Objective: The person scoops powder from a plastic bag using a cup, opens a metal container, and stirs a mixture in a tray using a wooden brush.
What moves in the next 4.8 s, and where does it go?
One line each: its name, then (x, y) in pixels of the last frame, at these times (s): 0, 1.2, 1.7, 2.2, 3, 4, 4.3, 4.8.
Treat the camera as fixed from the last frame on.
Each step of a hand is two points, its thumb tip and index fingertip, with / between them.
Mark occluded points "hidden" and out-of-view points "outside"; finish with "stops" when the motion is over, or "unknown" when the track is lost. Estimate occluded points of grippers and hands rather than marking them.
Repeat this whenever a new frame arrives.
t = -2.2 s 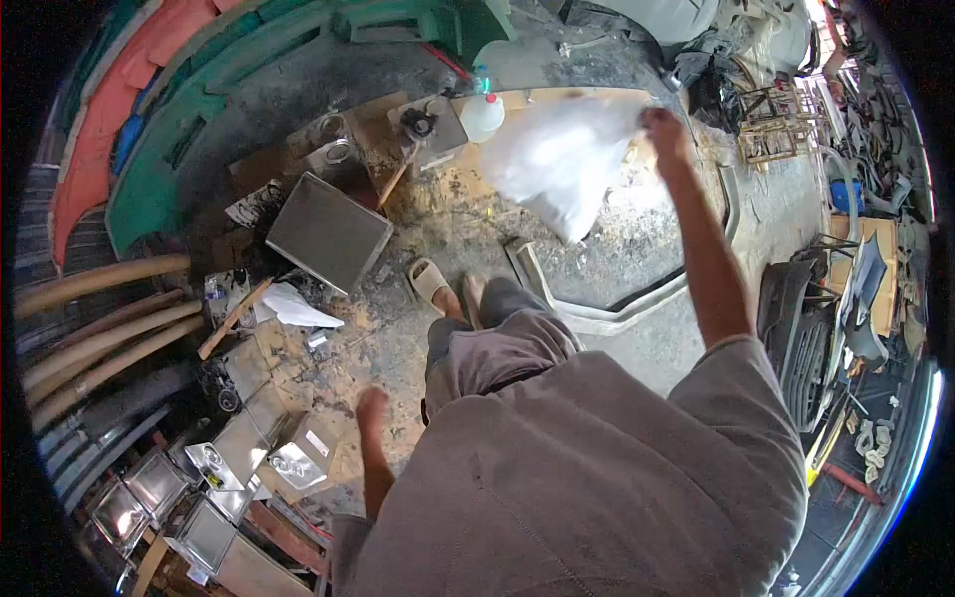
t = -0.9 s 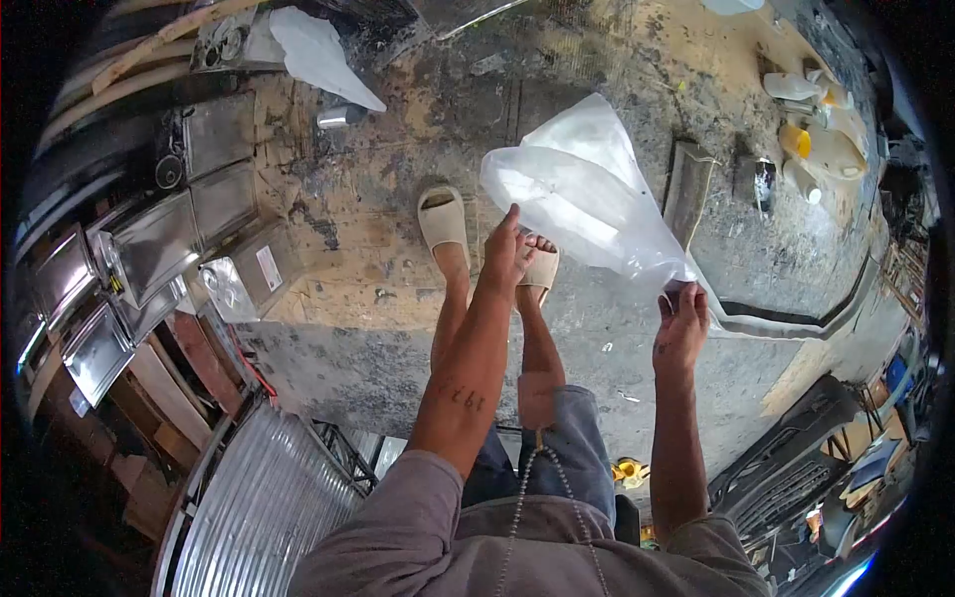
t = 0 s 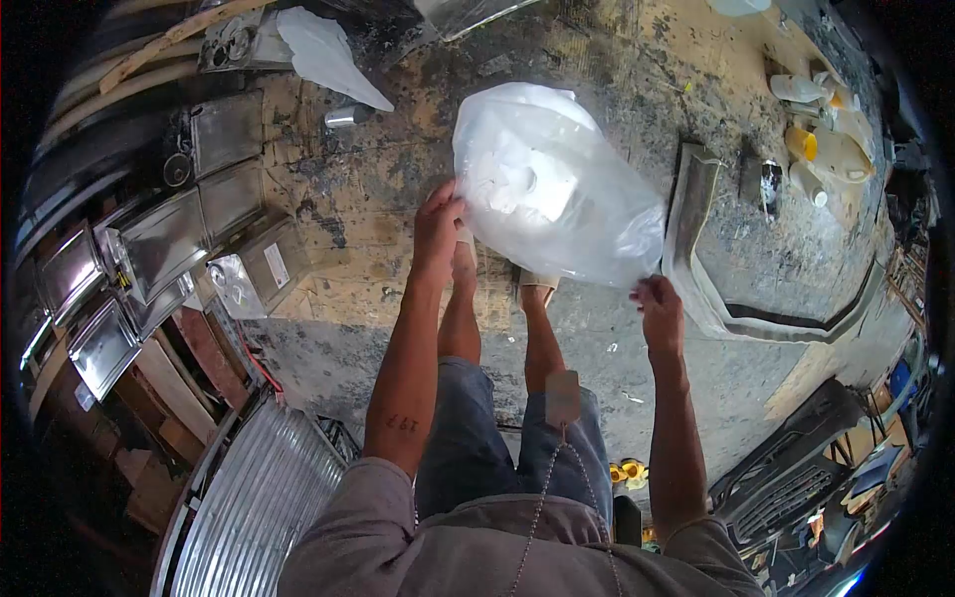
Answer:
clear plastic bag of white powder: (549, 182) (515, 198) (502, 192) (487, 178) (451, 209) (280, 157) (300, 141) (268, 232)
left hand: (461, 203)/(462, 180) (451, 191)/(438, 179) (429, 193)/(434, 191) (450, 220)/(429, 210) (378, 216)/(387, 214) (218, 162)/(205, 153) (290, 190)/(277, 162) (226, 213)/(229, 206)
right hand: (647, 286)/(643, 280) (562, 139)/(561, 136) (557, 187)/(572, 127) (557, 209)/(580, 176) (507, 126)/(512, 123) (341, 100)/(354, 70) (319, 183)/(333, 124) (348, 147)/(341, 108)

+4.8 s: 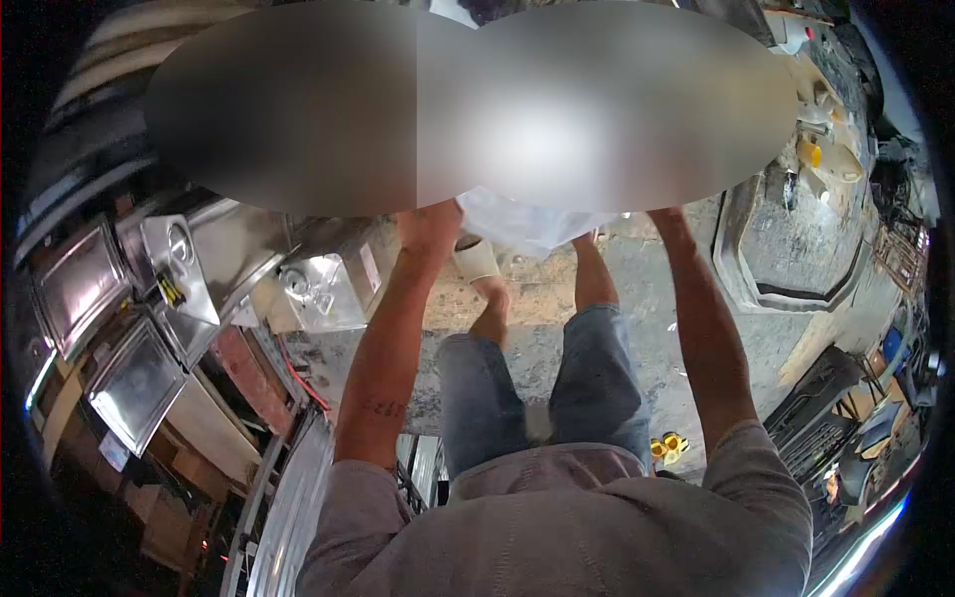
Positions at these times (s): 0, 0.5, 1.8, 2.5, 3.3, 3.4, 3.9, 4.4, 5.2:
clear plastic bag of white powder: (534, 216) (542, 231) (517, 173) (503, 186) (560, 143) (582, 139) (548, 160) (513, 147) (515, 163)
left hand: (448, 190)/(449, 182) (493, 216)/(489, 216) (478, 240)/(436, 198) (426, 235)/(419, 218) (508, 247)/(509, 231) (513, 257)/(534, 241) (527, 172)/(491, 140) (433, 189)/(442, 174) (509, 246)/(515, 233)
right hand: (641, 154)/(645, 121) (566, 189)/(553, 182) (644, 115)/(650, 117) (607, 161)/(603, 93) (581, 44)/(585, 45) (588, 32)/(595, 23) (576, 135)/(593, 109) (624, 108)/(609, 109) (524, 50)/(517, 55)

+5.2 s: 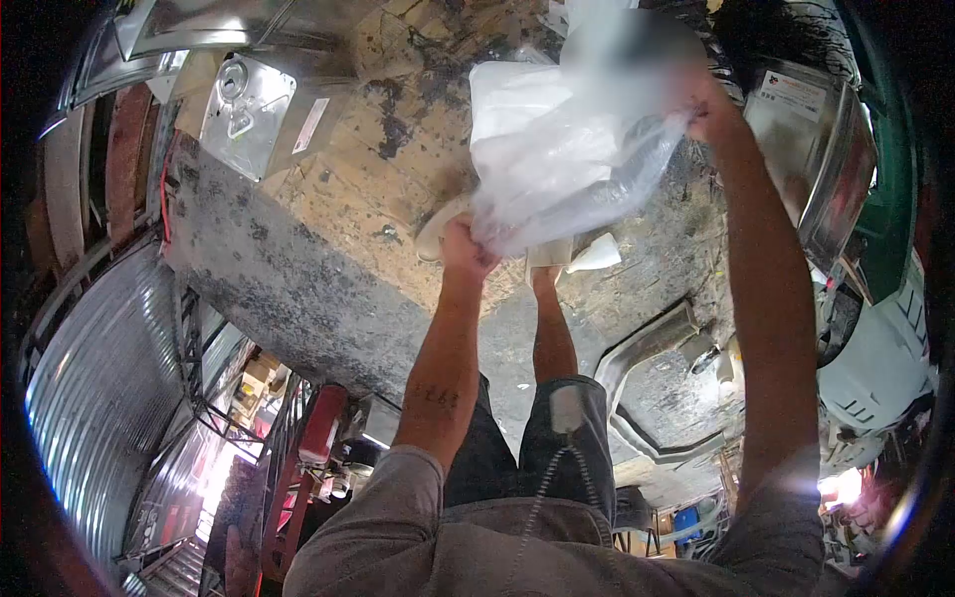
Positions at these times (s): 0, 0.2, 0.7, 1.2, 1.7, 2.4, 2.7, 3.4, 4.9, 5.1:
clear plastic bag of white powder: (560, 149) (560, 147) (571, 137) (570, 136) (572, 129) (583, 114) (591, 115) (582, 52) (556, 47) (557, 50)
left hand: (474, 216)/(491, 210) (469, 224)/(489, 215) (553, 151)/(560, 157) (445, 149)/(430, 133) (516, 169)/(525, 166) (545, 148)/(537, 142) (525, 123)/(536, 123) (504, 11)/(509, 12) (512, 83)/(507, 88) (504, 72)/(498, 74)
right hand: (673, 80)/(659, 77) (694, 96)/(688, 81) (611, 151)/(611, 144) (670, 179)/(703, 149) (617, 66)/(610, 64) (587, 148)/(613, 142) (636, 140)/(632, 136) (672, 141)/(660, 126) unknown

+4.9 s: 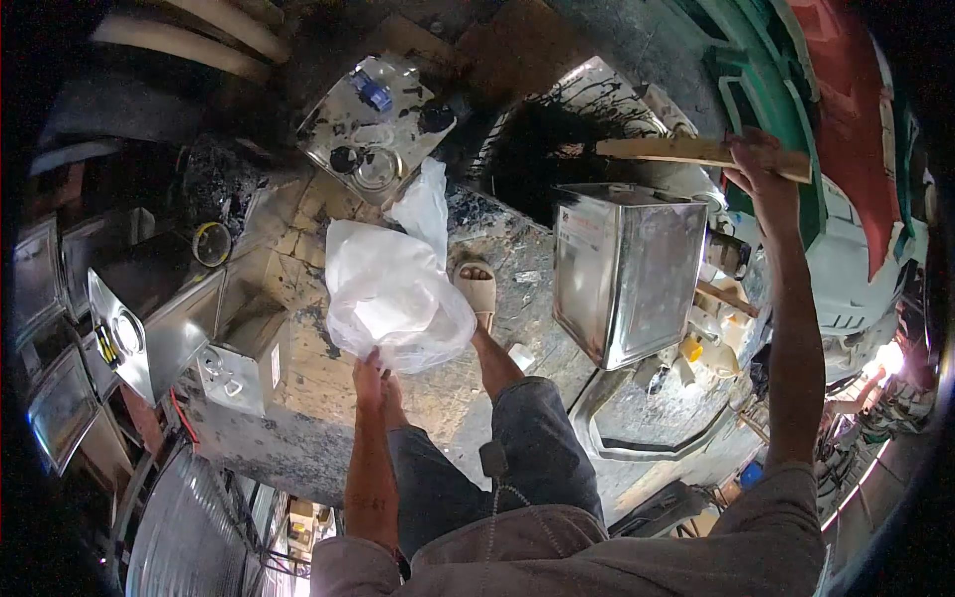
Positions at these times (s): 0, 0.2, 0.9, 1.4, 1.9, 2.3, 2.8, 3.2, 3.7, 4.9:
clear plastic bag of white powder: (391, 296) (390, 298) (386, 299) (387, 302) (394, 293) (391, 293) (376, 303) (387, 299) (428, 267) (417, 274)
long wooden stirring brush: (701, 154) (706, 168) (695, 173) (691, 177) (690, 175) (686, 172) (636, 173) stops
left hand: (374, 351)/(375, 347) (366, 348)/(366, 339) (367, 349)/(365, 346) (365, 357)/(362, 347) (371, 332)/(371, 323) (370, 339)/(374, 336) (322, 345)/(319, 337) (328, 307)/(327, 308) (362, 278)/(357, 253) (347, 387)/(345, 382)
right hand: (742, 148)/(745, 134) (749, 171)/(749, 159) (740, 182)/(739, 182) (735, 189)/(738, 192) (722, 184)/(724, 186) (733, 190)/(735, 177) (449, 353)/(452, 333) (439, 292)/(438, 288) (509, 246)/(520, 235) (403, 286)/(405, 286)

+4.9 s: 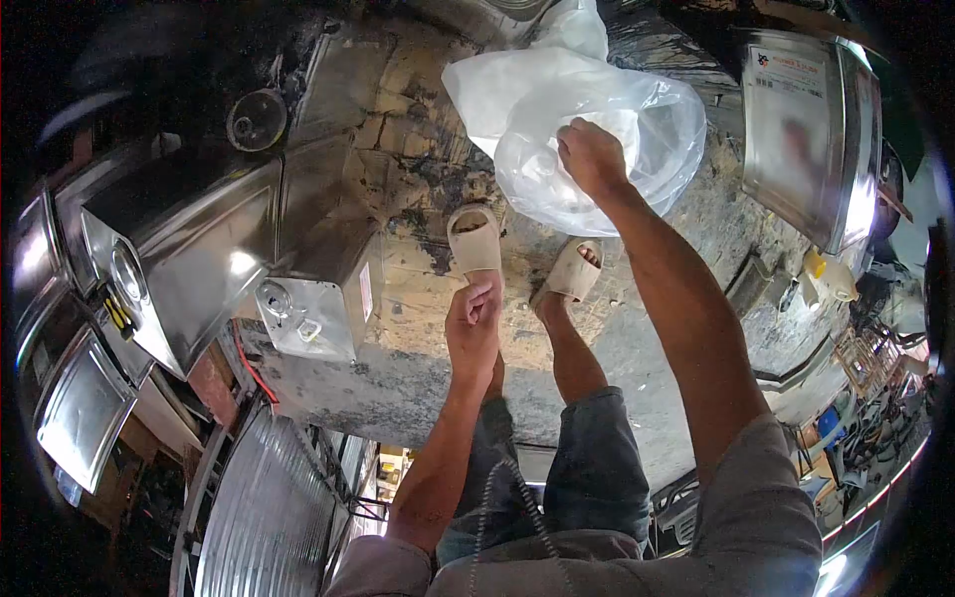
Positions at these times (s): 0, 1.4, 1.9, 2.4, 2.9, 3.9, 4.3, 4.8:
translucent plastic scoop cup: (567, 154) (651, 187) (711, 114) (734, 27) (703, 14) (625, 146) (569, 152) (572, 144)
left hand: (494, 299)/(490, 291) (633, 177)/(621, 172) (568, 148)/(568, 140) (575, 276)/(569, 279) (576, 279)/(571, 283) (564, 224)/(559, 222) (556, 226)/(555, 222) (560, 232)/(563, 226)
right hand: (566, 141)/(568, 140) (672, 200)/(677, 170) (710, 158)/(723, 148) (722, 54)/(726, 64) (713, 16)/(727, 43) (656, 155)/(658, 142) (603, 140)/(597, 131) (612, 147)/(607, 126)

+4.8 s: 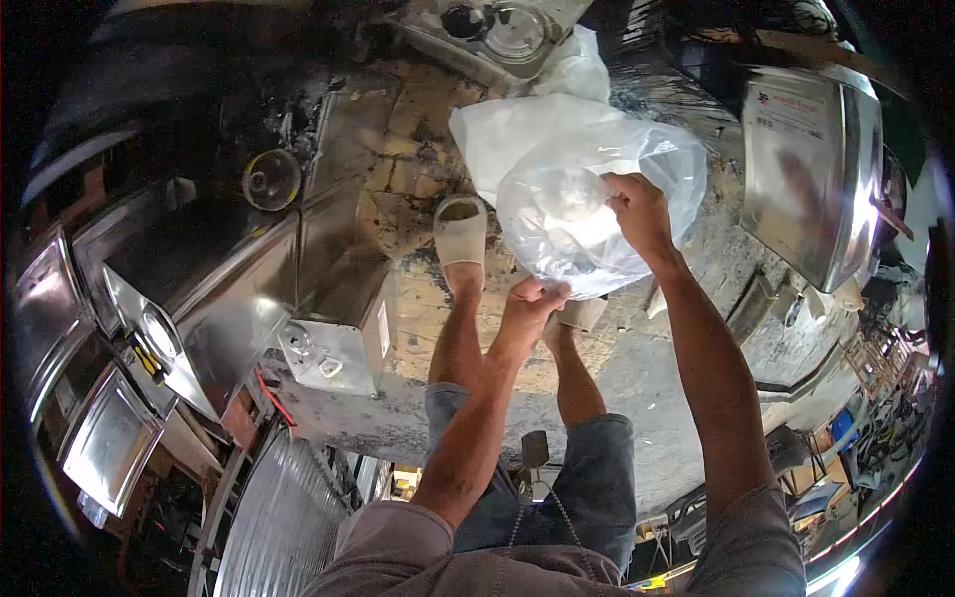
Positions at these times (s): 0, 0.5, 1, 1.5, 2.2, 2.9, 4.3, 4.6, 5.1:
translucent plastic scoop cup: (576, 200) (644, 202) (732, 102) (703, 61) (682, 171) (618, 178) (656, 202) (707, 155) (707, 56)
right hand: (613, 200)/(609, 180) (670, 225)/(676, 202) (732, 146)/(736, 145) (716, 68)/(724, 83) (690, 216)/(700, 203) (641, 170)/(640, 162) (688, 222)/(690, 199) (716, 189)/(721, 171) (721, 77)/(726, 99)

